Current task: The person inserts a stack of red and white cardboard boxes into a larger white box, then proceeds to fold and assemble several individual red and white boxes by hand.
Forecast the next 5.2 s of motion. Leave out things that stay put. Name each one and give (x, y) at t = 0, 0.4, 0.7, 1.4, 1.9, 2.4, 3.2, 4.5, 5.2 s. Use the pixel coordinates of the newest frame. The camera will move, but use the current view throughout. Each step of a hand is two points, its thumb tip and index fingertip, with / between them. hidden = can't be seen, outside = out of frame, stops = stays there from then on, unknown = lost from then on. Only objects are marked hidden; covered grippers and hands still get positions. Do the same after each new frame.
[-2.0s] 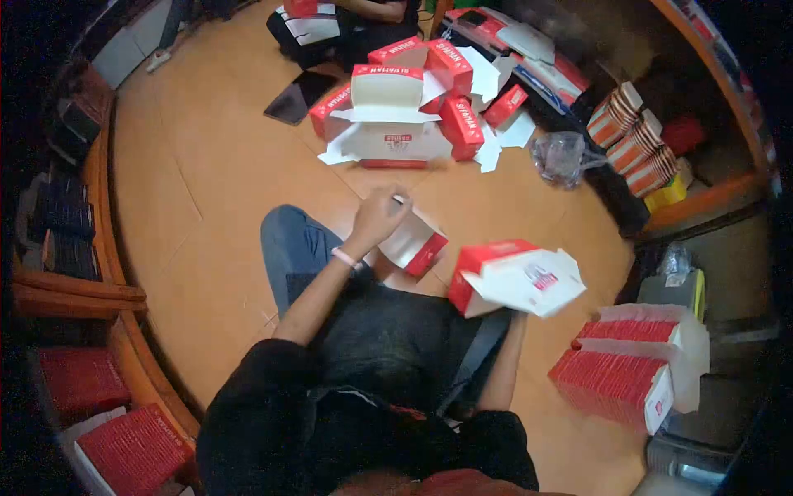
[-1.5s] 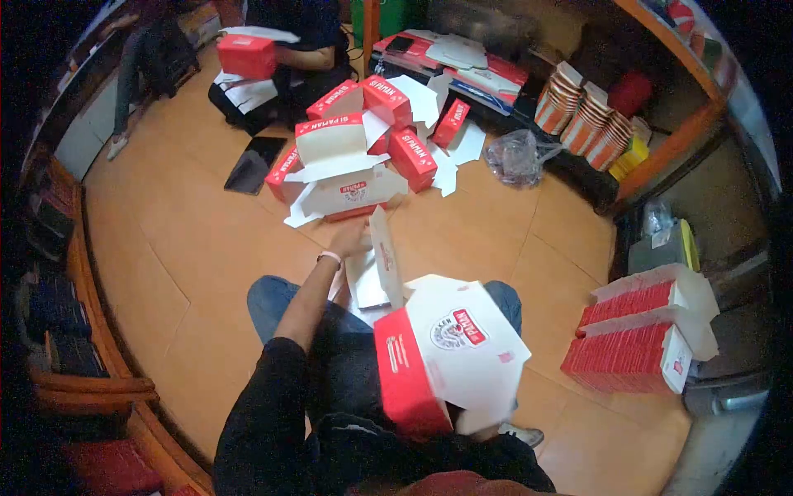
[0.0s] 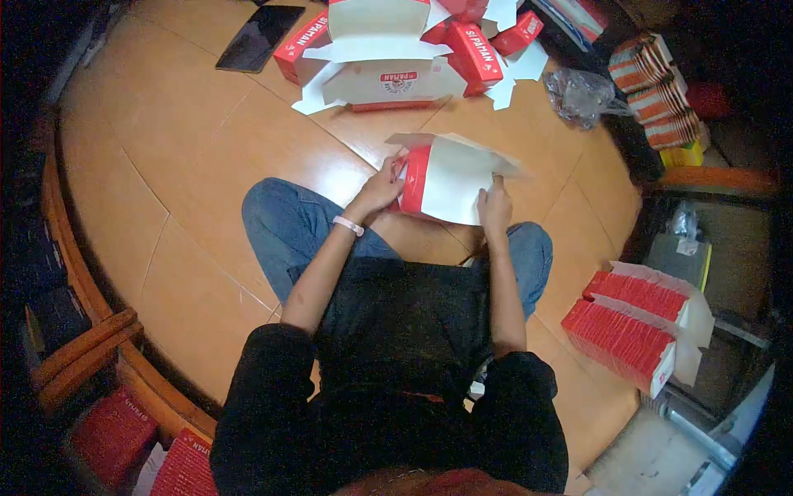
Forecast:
red and white cardboard box: (415, 205) (442, 196) (439, 196) (434, 203) (442, 195) (442, 195) hidden hidden hidden
red and white cardboard box: (449, 177) (460, 174) (448, 177) (441, 188) (446, 184) (467, 189) (445, 171) (445, 153) (446, 151)
red and white cardboard box: (378, 25) (378, 25) (378, 25) (378, 25) (378, 25) (392, 38) (442, 237) (457, 184) (454, 182)
left hand: (404, 179)/(398, 157) (418, 181)/(405, 159) (415, 199)/(394, 164) (405, 173)/(395, 167) (386, 119)/(371, 94) (398, 52)/(385, 54) (411, 180)/(408, 156) (414, 198)/(403, 168) (411, 167)/(403, 167)
right hand: (483, 190)/(494, 178) (425, 178)/(442, 149) (410, 187)/(417, 161) (453, 182)/(463, 167) (487, 191)/(491, 181) (407, 213)/(469, 165) (480, 226)/(483, 217) (418, 189)/(419, 164) (419, 194)/(422, 174)

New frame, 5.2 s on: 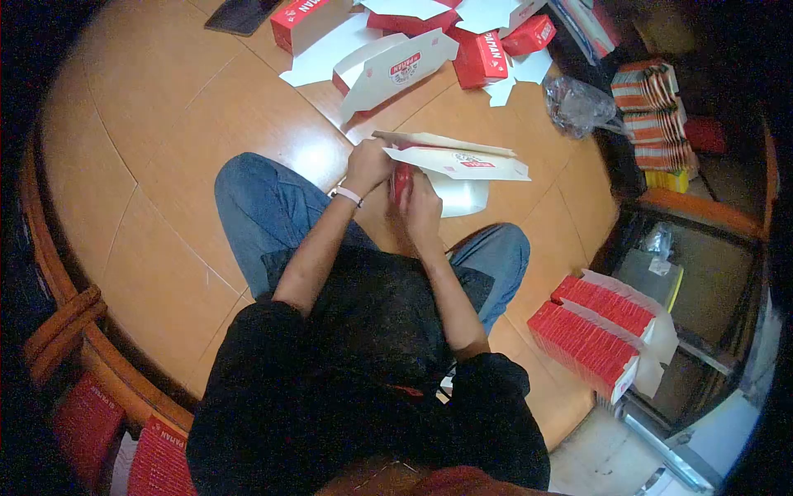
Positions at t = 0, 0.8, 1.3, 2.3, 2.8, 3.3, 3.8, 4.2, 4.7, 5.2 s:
red and white cardboard box: (444, 177) (452, 182) (448, 176) (460, 176) (469, 176) (465, 158) (473, 132) hidden hidden hidden
red and white cardboard box: (392, 72) (392, 72) (392, 72) (472, 196) (481, 227) (456, 205) (452, 167) (462, 171) stops
left hand: (401, 156)/(392, 154) (424, 180)/(411, 152) (405, 180)/(407, 154) (496, 337)/(512, 314) (497, 354)/(507, 329) (419, 168)/(414, 151) (405, 161)/(410, 132) (425, 165)/(421, 134) (421, 169)/(408, 164) (422, 149)/(409, 147)
right hand: (406, 186)/(412, 165) (497, 183)/(506, 180) (487, 177)/(488, 170) (501, 257)/(520, 241) (528, 273)/(536, 259) (479, 190)/(490, 176) (495, 172)/(507, 159) (438, 165)/(451, 144) (429, 177)/(433, 156) (428, 182)/(436, 173)

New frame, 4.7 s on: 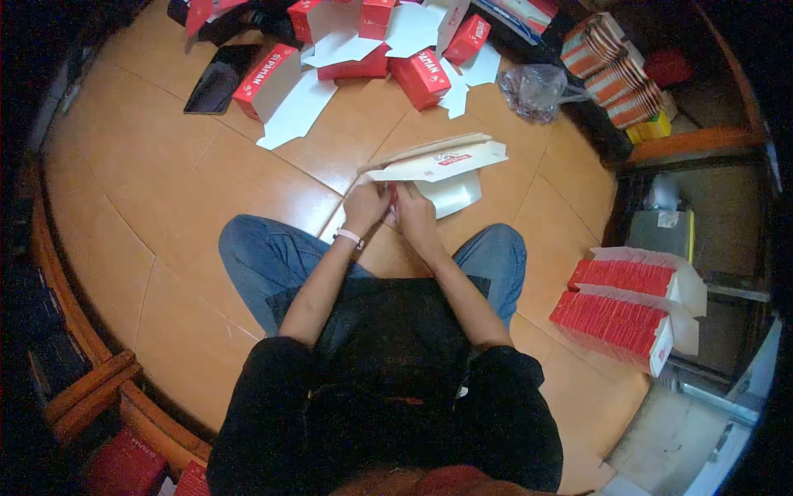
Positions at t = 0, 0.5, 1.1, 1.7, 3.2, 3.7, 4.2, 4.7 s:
red and white cardboard box: (280, 94) (280, 94) (280, 94) (285, 87) (428, 171) (437, 161) (442, 161) (438, 166)
left hand: (392, 194)/(381, 193) (387, 175)/(377, 177) (398, 182)/(385, 161) (262, 86)/(244, 68) (390, 172)/(380, 154) (399, 174)/(385, 151) (397, 162)/(387, 165) (395, 161)/(387, 164)
right hand: (397, 198)/(394, 179) (400, 204)/(406, 194) (471, 169)/(469, 166) (405, 232)/(405, 230) (462, 164)/(469, 146) (416, 170)/(435, 144) (405, 170)/(413, 147) (391, 173)/(398, 149)

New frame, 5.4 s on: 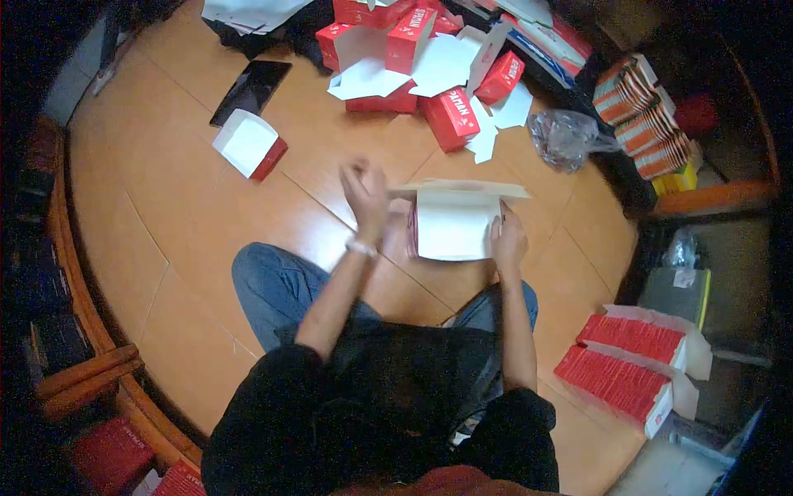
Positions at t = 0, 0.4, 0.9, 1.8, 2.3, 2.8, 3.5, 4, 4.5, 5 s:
red and white cardboard box: (456, 221) (464, 227) (464, 227) (464, 227) (460, 200) hidden hidden hidden hidden hidden
red and white cardboard box: (362, 62) (360, 55) (398, 183) (461, 333) (475, 269) (464, 216) (471, 222) (476, 226) (476, 228) (473, 232)
left hand: (381, 170)/(368, 165) (352, 84)/(350, 85) (443, 174)/(460, 170) (420, 284)/(418, 244) (433, 234)/(428, 210) (415, 226)/(405, 193) (428, 230)/(415, 208) (428, 210)/(419, 213) (443, 238)/(432, 208) (231, 143)/(219, 141)
right hand: (500, 221)/(506, 203) (487, 252)/(497, 242) (404, 249)/(414, 228) (494, 336)/(495, 305) (519, 268)/(521, 255) (503, 225)/(514, 208) (436, 239)/(442, 210) (430, 239)/(440, 214) (522, 226)/(520, 212) (486, 276)/(488, 268)

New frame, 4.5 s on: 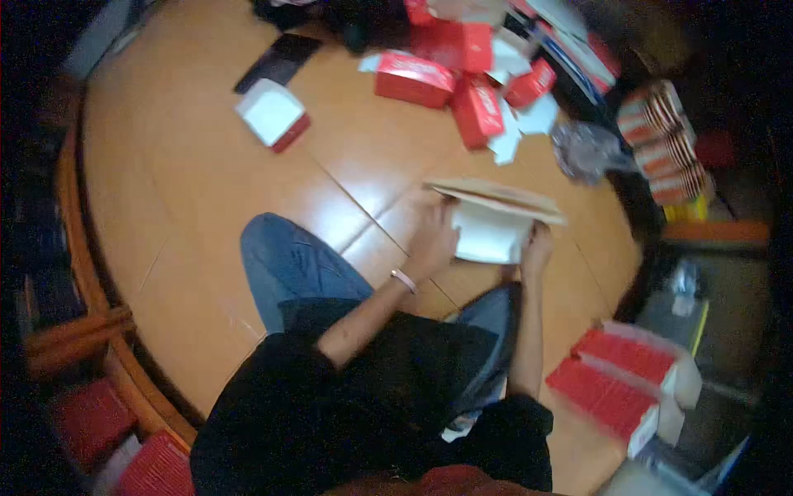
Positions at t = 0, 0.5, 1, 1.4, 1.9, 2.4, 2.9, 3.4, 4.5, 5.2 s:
red and white cardboard box: (273, 114) (270, 108) (429, 396) (512, 319) (499, 303) (493, 220) (502, 224) stops
red and white cardboard box: hidden (340, 144) (340, 144) (340, 144) (340, 144) (340, 144) (340, 144) (340, 144) (335, 143) (539, 308)
left hand: (458, 231)/(450, 201) (256, 111)/(243, 108) (379, 333)/(421, 335) (450, 330)/(481, 318) (450, 248)/(465, 240) (446, 212)/(447, 188) (454, 226)/(450, 202) (454, 208)/(443, 205) (363, 185)/(356, 166) (460, 309)/(475, 293)
right hand: (535, 230)/(534, 217) (496, 274)/(499, 266) (478, 331)/(501, 294) (503, 350)/(512, 327) (537, 315)/(544, 302) (531, 233)/(539, 215) (466, 231)/(485, 203) (471, 235)/(476, 204) (519, 254)/(520, 246) (557, 316)/(573, 303)

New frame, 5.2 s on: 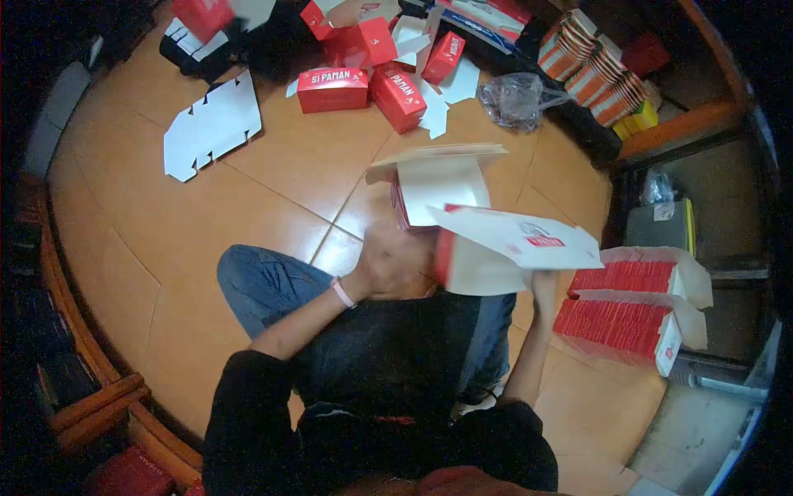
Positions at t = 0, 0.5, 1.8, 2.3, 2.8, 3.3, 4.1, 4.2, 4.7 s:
red and white cardboard box: (506, 250) (443, 174) (448, 178) (453, 184) (453, 184) (453, 184) (418, 155) hidden hidden
red and white cardboard box: hidden hidden (292, 95) (292, 95) (326, 184) (535, 250) (471, 189) (463, 174) (472, 171)
left hand: (419, 269)/(426, 247) (406, 197)/(391, 173) (430, 199)/(410, 166) (389, 214)/(374, 189) (344, 229)/(357, 216) (418, 240)/(406, 211) (424, 192)/(417, 158) stops
right hand: (529, 254)/(542, 238) (486, 175)/(491, 160) (491, 175)/(501, 153) (489, 177)/(500, 163) (388, 232)/(423, 188) (542, 227)/(560, 210) (500, 169)/(507, 149) (501, 167)/(508, 147) (441, 182)/(452, 157)

